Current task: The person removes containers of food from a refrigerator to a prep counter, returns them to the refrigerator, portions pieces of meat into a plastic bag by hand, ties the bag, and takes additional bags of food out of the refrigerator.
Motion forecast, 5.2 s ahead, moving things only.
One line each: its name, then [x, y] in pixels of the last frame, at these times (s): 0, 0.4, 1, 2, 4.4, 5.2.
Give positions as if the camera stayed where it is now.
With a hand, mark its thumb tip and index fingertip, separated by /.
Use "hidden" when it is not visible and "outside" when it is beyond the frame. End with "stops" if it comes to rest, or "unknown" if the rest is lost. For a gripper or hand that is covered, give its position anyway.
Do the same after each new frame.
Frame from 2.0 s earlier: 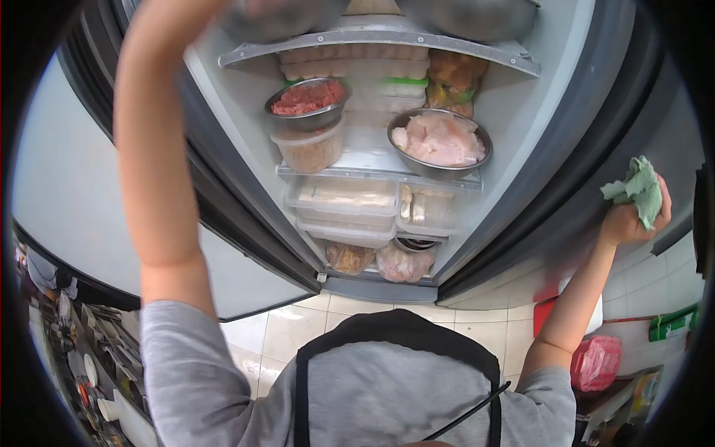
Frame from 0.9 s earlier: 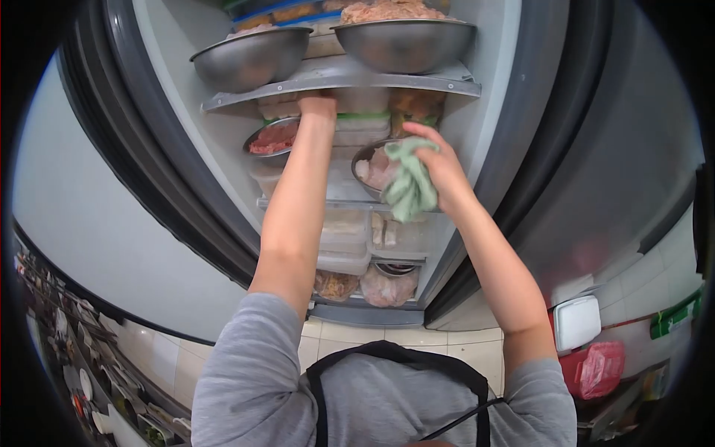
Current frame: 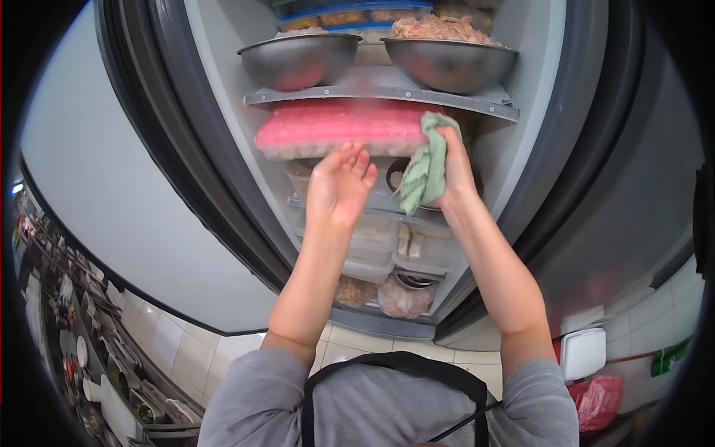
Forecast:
green cleaning cloth: [425, 165] [422, 213] [415, 206] outside outside hidden
pink-lidded food container: [344, 127] [348, 152] [370, 112] [358, 112] stops
left hand: [347, 150]/[349, 144] [338, 196]/[342, 190] [360, 93]/[355, 86] outside outside outside
right hand: [437, 128]/[423, 127] [439, 174]/[426, 174] [431, 168]/[418, 160] outside unknown

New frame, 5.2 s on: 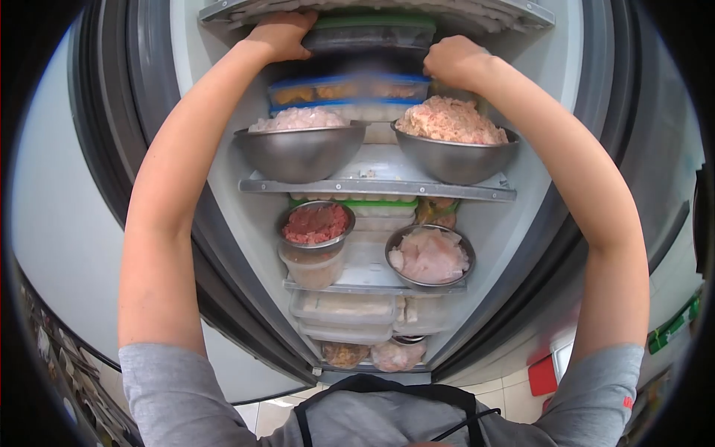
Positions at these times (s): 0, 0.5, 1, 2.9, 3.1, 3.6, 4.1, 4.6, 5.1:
green cleaning cloth: hidden hidden hidden hidden hidden [608, 127] [572, 346] outside hidden
green-lidded food container: [369, 34] [371, 34] [371, 33] hidden [372, 79] [451, 133] outside hidden hidden

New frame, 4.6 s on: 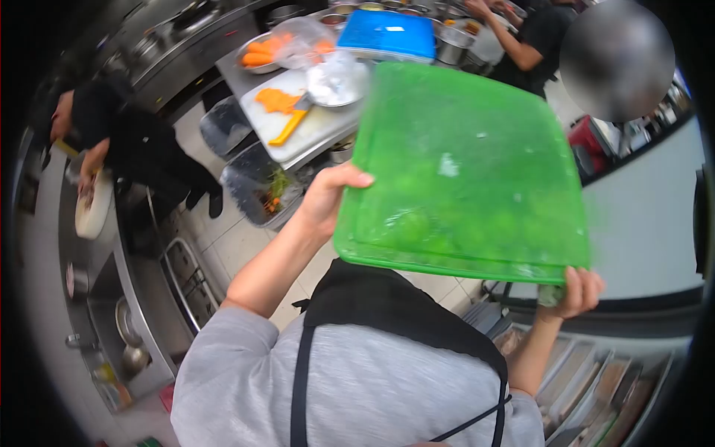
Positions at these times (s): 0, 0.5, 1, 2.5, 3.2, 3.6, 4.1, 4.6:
green cleaning cloth: [549, 295] [321, 204] [166, 215] [130, 309] [158, 399] outside outside hidden
green-lidded food container: [467, 173] [219, 200] [134, 275] [130, 353] [131, 370] [131, 370] hidden hidden
left hand: [364, 179]/[398, 164] [184, 247]/[199, 231] [140, 327]/[142, 313] unknown
right hand: [556, 262]/[570, 269] [313, 187]/[302, 178] [163, 215]/[148, 215] [130, 311]/[127, 311] [144, 405]/[161, 416] outside outside unknown

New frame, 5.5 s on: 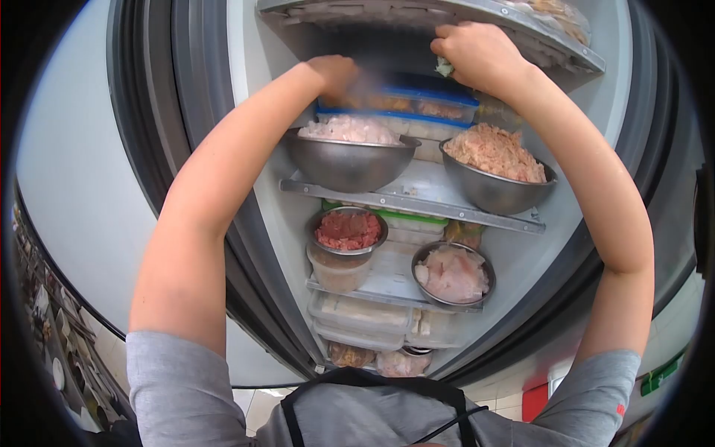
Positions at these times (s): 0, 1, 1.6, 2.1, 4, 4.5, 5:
green cleaning cloth: [445, 66] [429, 97] [448, 98] [432, 111] hidden hidden hidden
left hand: [340, 97]/[348, 78] [343, 89]/[352, 73] [339, 92]/[345, 83] [360, 102]/[364, 74] unknown
right hand: [463, 65]/[448, 51] [441, 100]/[445, 89] [462, 97]/[459, 89] [442, 110]/[436, 92] unknown

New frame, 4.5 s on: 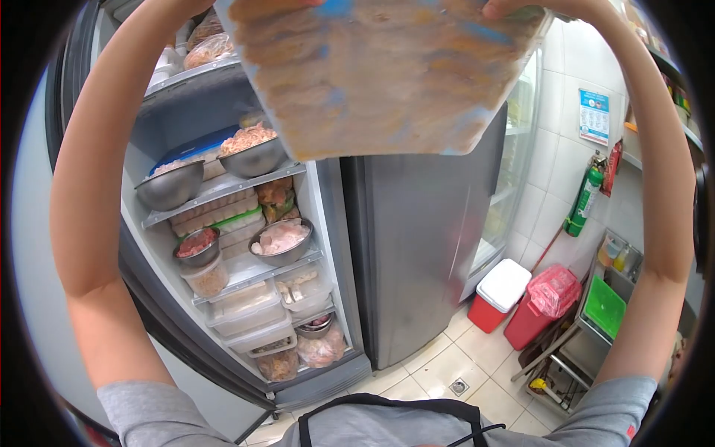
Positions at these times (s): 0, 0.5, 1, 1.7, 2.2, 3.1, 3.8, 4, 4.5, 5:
green cleaning cloth: hidden hidden [232, 76] hidden hidden [541, 430] [614, 369] [623, 352] [623, 338] [632, 327]
green-lidded food container: [604, 306] [604, 306] [604, 306] [604, 306] [604, 306] [604, 306] [604, 306] [604, 306] [612, 304] [619, 295]
blue-lidded container of golden-brown food: hidden [229, 76] [200, 94] [205, 114] [186, 146] stops

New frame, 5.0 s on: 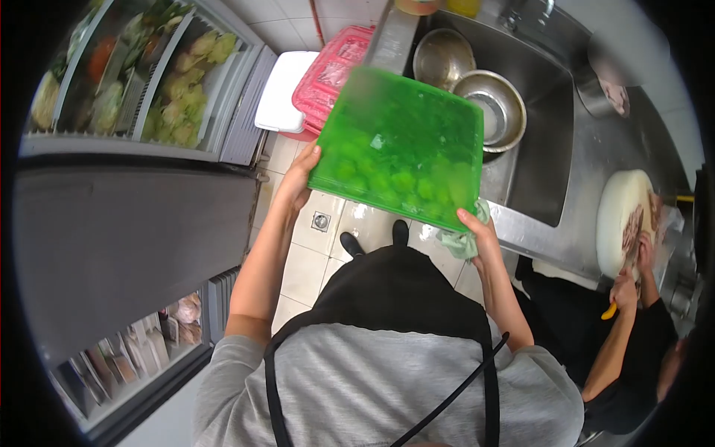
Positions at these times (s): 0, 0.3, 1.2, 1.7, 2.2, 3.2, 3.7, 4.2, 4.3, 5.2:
green cleaning cloth: [466, 236] [441, 246] [152, 387] [92, 383] [69, 369] [78, 388] [192, 424] outside outside outside
green-lidded food container: [399, 148] [329, 173] [148, 419] [101, 410] [82, 392] [85, 394] hidden hidden hidden hidden
left hand: [319, 144]/[329, 136] [259, 218]/[261, 196] [184, 446]/[179, 440] [125, 440]/[122, 434] [95, 419]/[93, 414] [135, 421]/[129, 417] [203, 412]/[203, 414] outside outside outside
right hand: [460, 207]/[457, 197] [418, 235]/[417, 212] [150, 394]/[145, 387] [85, 394]/[86, 388] unknown

